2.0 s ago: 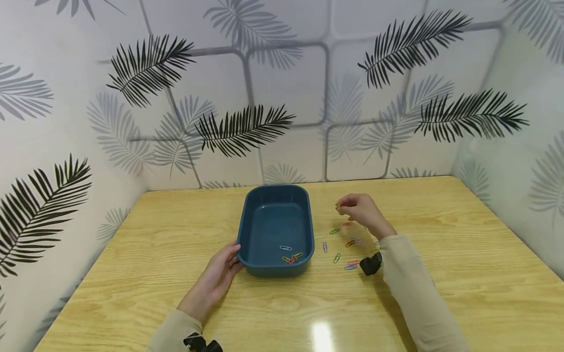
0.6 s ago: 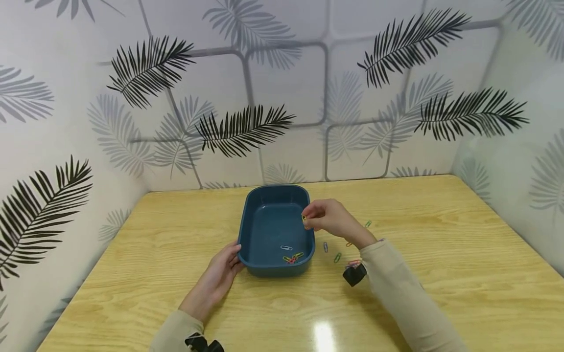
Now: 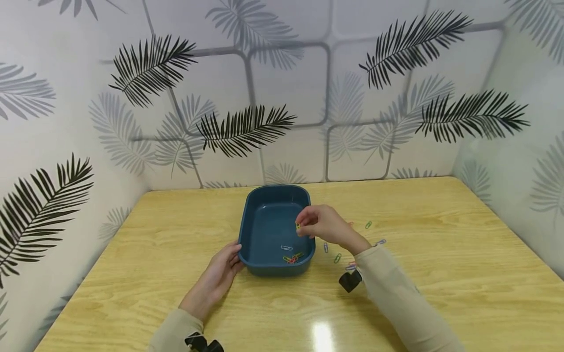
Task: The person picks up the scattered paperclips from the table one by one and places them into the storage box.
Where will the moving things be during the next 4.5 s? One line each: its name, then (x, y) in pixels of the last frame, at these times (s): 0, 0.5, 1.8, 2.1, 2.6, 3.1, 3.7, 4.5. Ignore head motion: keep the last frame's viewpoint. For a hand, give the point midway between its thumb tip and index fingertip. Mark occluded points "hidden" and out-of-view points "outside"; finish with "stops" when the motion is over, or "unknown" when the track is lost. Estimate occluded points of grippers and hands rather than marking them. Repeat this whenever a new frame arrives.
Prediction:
yellow paperclip: (299, 228) (296, 227) (290, 250) stops
purple paperclip: (381, 242) (381, 242) (381, 242) (381, 242) (381, 242) (378, 239) (375, 238) (338, 237)
right hand: (298, 224) (296, 223) (330, 219) (350, 224) (370, 233) (373, 236) (367, 234) (335, 228)

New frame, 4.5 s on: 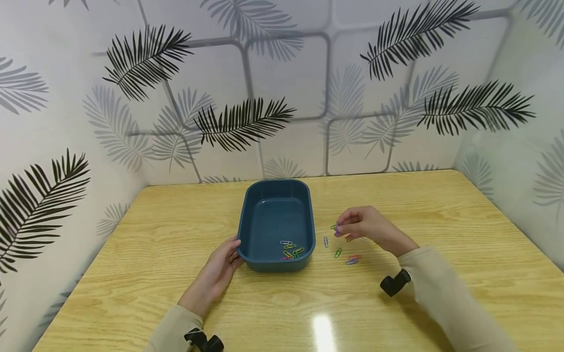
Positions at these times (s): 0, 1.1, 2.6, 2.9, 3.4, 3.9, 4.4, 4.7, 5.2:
purple paperclip: (337, 233) (309, 231) hidden hidden hidden hidden hidden hidden hidden
right hand: (334, 224) (309, 222) (316, 221) (329, 233) (346, 248) (346, 250) (347, 250) (348, 248) (348, 243)

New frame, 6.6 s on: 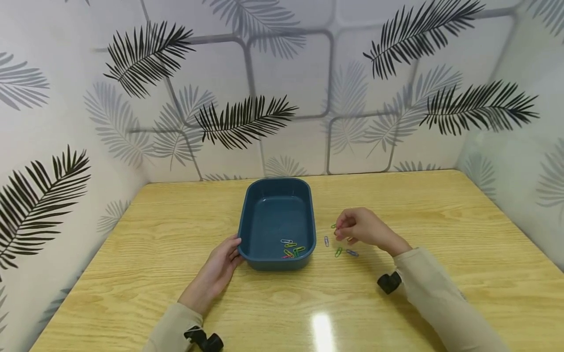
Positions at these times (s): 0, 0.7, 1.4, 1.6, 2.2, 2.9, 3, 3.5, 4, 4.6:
pink paperclip: (337, 233) (315, 225) (292, 229) (293, 230) (289, 232) (281, 250) stops
right hand: (334, 226) (314, 219) (293, 221) (294, 222) (296, 220) (299, 218) (303, 215) (328, 203) (346, 210) (348, 228)

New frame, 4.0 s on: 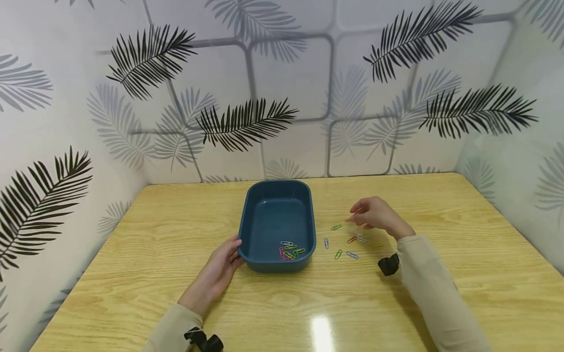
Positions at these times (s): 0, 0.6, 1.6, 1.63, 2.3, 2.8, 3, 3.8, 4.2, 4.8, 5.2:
white paperclip: (358, 236) (357, 234) (350, 227) (350, 227) (334, 218) (321, 219) (314, 222) (294, 218) (293, 220) (293, 234) (277, 258)
right hand: (346, 212) (349, 230) (347, 225) (346, 224) (330, 214) (317, 212) (313, 216) (293, 213) (292, 216) (293, 221) (295, 221)

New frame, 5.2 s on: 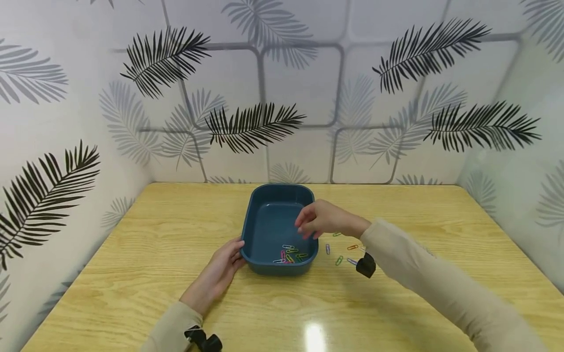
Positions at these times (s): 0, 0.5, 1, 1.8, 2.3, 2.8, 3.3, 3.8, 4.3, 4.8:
green paperclip: (372, 229) (372, 229) (372, 229) (369, 227) (362, 221) (345, 222) (343, 222) (341, 222) (335, 223) (325, 224)
right hand: (299, 225) (315, 208) (354, 209) (363, 224) (356, 218) (340, 217) (339, 217) (339, 216) (333, 218) (324, 221)

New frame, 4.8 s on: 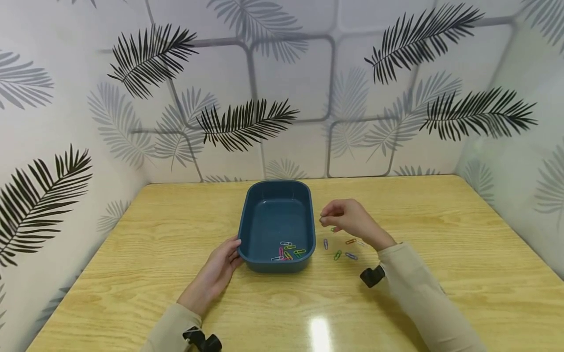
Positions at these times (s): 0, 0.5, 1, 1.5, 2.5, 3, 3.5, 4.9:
green paperclip: (322, 220) (313, 225) (304, 233) (302, 234) (297, 257) stops
right hand: (320, 217) (312, 219) (304, 225) (302, 226) (307, 222) (333, 209) (357, 221) (369, 239)

